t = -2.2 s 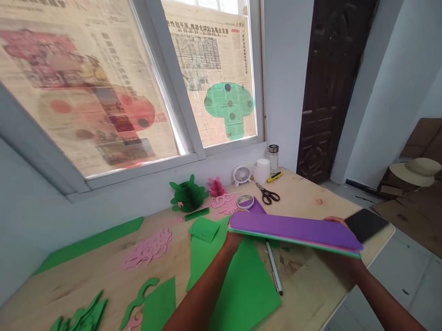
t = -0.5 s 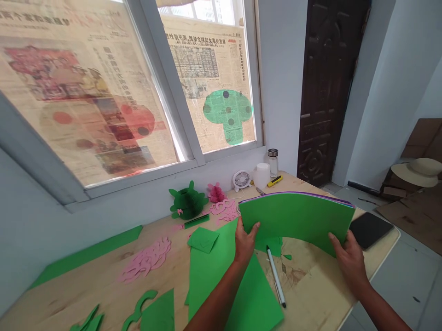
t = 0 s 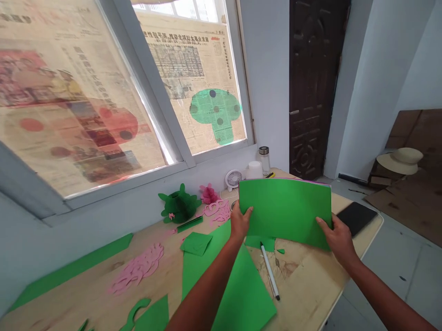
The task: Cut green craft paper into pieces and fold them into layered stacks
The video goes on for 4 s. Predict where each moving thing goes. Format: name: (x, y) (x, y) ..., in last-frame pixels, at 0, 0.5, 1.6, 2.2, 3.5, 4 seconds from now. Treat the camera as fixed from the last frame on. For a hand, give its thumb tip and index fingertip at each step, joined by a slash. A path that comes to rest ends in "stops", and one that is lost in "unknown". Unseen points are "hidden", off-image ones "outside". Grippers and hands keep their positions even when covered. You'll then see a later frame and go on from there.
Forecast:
stack of colored craft paper: (285, 211) (301, 190) (297, 201) (296, 202) (296, 201) (298, 205)
black-handled scissors: (244, 194) (244, 194) (257, 186) (256, 194) (249, 189) (249, 189)
left hand: (251, 207)/(247, 199) (271, 173)/(270, 164) (266, 203)/(263, 199) (257, 196)/(256, 192) (248, 219)/(250, 214) (244, 306)/(249, 282)
right hand: (316, 220)/(317, 217) (320, 202)/(321, 201) (314, 208)/(316, 208) (314, 209)/(316, 209) (315, 206)/(314, 208) (292, 244)/(287, 235)

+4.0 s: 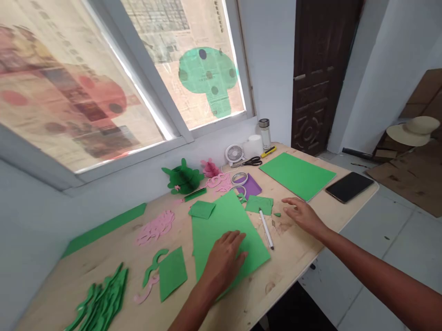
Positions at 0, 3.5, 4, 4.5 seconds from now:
small purple paper piece: (250, 187) (280, 152) stops
right hand: (286, 209)/(281, 202) (290, 148)/(292, 147) unknown

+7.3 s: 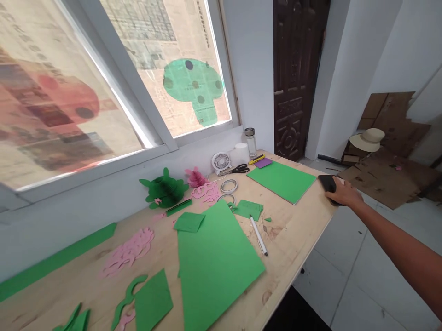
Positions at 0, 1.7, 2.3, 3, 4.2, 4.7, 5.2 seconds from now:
black smartphone: (329, 188) (330, 178) stops
right hand: (324, 191)/(332, 178) (298, 171)/(298, 166) (290, 172)/(293, 169) stops

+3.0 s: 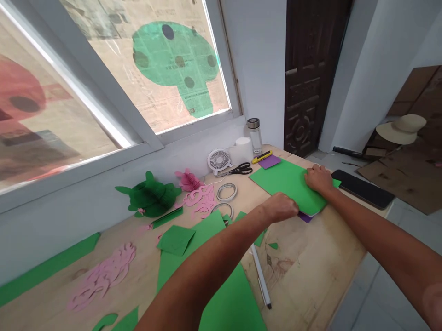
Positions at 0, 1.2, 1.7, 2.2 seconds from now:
left hand: (289, 210)/(287, 213) (288, 203)/(314, 211) (292, 207)/(287, 209) (294, 206)/(288, 209)

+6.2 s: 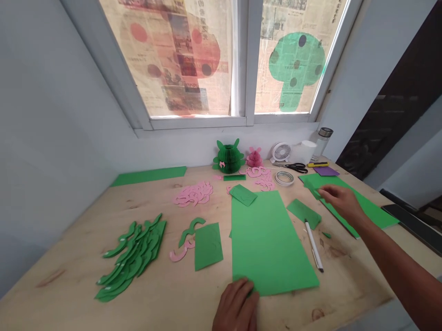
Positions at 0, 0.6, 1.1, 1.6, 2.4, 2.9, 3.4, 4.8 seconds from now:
jagged green paper scrap: (312, 188) (330, 227) stops
small folded green paper: (242, 194) (242, 194) (242, 194) (242, 194) (245, 195) (229, 190) (220, 197) (237, 242)
left hand: (245, 306)/(257, 298) (255, 314)/(264, 301) (256, 314)/(267, 303) (238, 235)/(246, 225) (240, 187)/(236, 183) (221, 182)/(218, 182) (208, 188)/(204, 189) (224, 241)/(221, 228)
right hand: (318, 190)/(318, 195) (344, 230)/(341, 231) (311, 280)/(302, 264) (302, 291)/(296, 266) (301, 294)/(295, 268) (301, 295)/(295, 268) (302, 293)/(296, 267) (311, 277)/(303, 257)

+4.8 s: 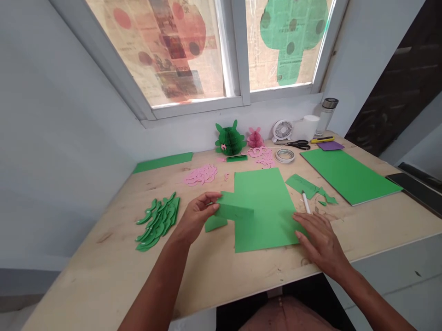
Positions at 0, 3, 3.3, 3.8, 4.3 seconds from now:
small folded green paper: (233, 208) (299, 184) (298, 184) (297, 183) (294, 181)
left hand: (221, 206)/(220, 197) (250, 276)/(254, 254) (247, 255)/(254, 239) (244, 249)/(251, 243) (245, 250)/(245, 255)
right hand: (299, 234)/(292, 219) (304, 186)/(303, 180) (300, 191)/(300, 184) (299, 191)/(299, 184) (294, 192)/(294, 187)

